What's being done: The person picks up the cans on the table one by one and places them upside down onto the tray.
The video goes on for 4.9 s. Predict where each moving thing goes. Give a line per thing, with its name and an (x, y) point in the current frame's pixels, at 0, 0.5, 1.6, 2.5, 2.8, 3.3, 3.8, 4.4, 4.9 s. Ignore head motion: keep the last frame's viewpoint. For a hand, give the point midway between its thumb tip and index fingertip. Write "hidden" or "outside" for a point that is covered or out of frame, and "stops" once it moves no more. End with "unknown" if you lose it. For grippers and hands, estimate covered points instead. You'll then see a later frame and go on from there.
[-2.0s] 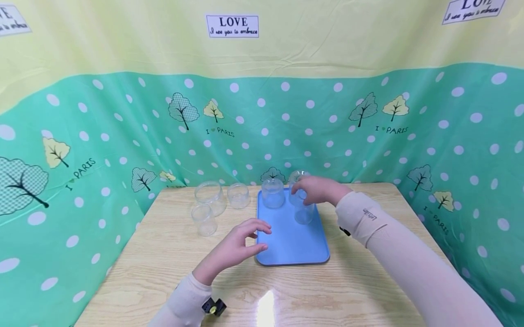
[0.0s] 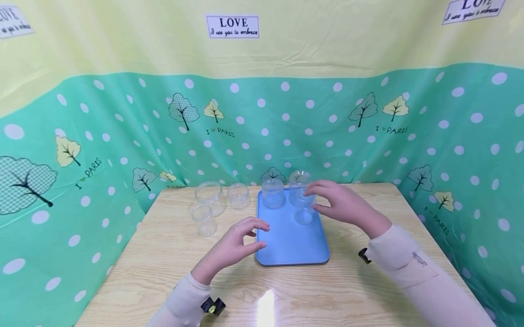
left hand: (265, 239) (265, 239) (266, 244) (264, 247) (262, 245) (254, 235) (239, 220) (225, 213) (213, 211)
right hand: (306, 204) (312, 214) (319, 234) (314, 234) stops

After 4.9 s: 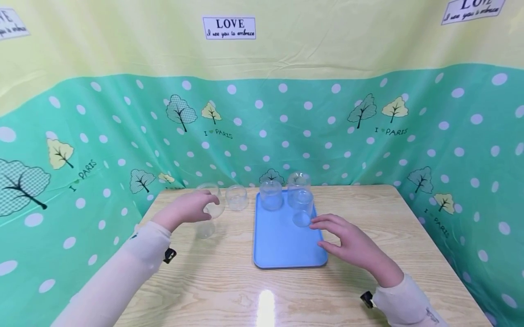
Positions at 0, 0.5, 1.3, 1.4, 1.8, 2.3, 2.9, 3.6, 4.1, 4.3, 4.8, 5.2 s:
tall clear plastic can: (202, 223) (202, 223) (203, 222) (203, 222) (203, 221) (201, 218) (200, 212) (210, 210) (219, 210) (225, 209) (238, 212) (243, 214)
left hand: (210, 213) (205, 215) (203, 221) (202, 221) (202, 221) (198, 219) (195, 209) (203, 207) (210, 206) (216, 207) (225, 211) (229, 214)
right hand: (312, 239) (312, 239) (312, 239) (312, 239) (313, 239) (313, 237) (315, 236) (317, 232) (320, 226) (321, 225) stops

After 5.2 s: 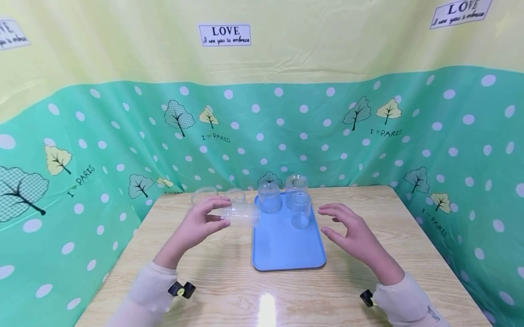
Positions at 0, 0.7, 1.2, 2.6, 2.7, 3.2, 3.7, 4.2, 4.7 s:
tall clear plastic can: (240, 214) (253, 219) (257, 222) (280, 235) (281, 235) (283, 239) (282, 237) (282, 237) (284, 233)
left hand: (227, 216) (236, 221) (239, 225) (261, 239) (262, 240) (264, 242) (264, 241) (263, 241) (258, 239)
right hand: (318, 223) (318, 223) (317, 223) (303, 238) (301, 239) (297, 243) (297, 243) (297, 244) (300, 240)

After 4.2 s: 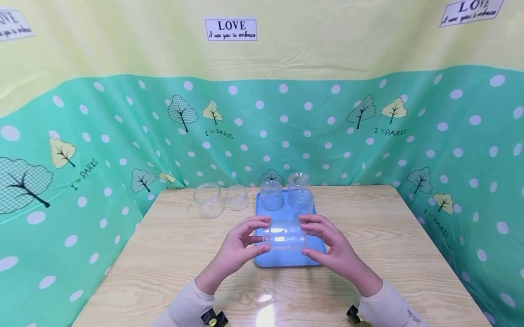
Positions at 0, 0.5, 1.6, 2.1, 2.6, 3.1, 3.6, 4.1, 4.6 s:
tall clear plastic can: (285, 235) (287, 231) (290, 189) (284, 180) (276, 181) (272, 189) (271, 196) (270, 202) (269, 204)
right hand: (300, 242) (303, 238) (302, 191) (290, 178) (278, 177) (271, 187) (267, 194) (265, 198) (263, 200)

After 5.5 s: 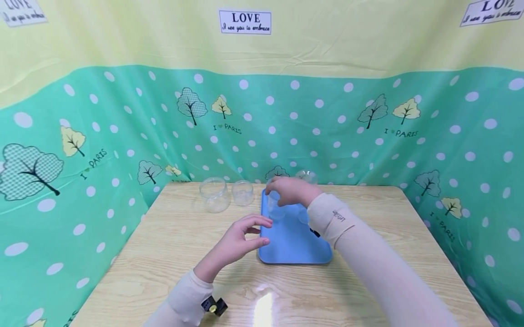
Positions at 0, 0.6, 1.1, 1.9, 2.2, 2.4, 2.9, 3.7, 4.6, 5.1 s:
right hand: (269, 201) (270, 202) (269, 204) (268, 206) (268, 205) (268, 205) (270, 204) (269, 199) (275, 205) (279, 210)

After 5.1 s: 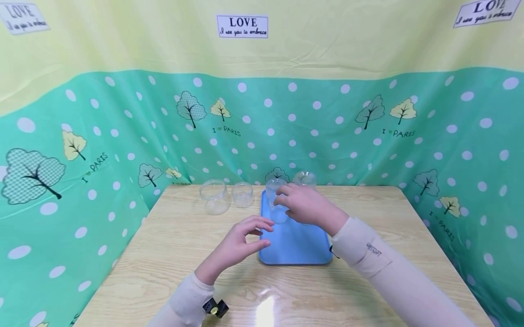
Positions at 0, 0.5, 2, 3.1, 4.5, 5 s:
left hand: (268, 239) (270, 241) (271, 242) (272, 241) (286, 242) (277, 237)
right hand: (278, 210) (278, 216) (300, 238) (317, 237) (326, 234) (327, 235)

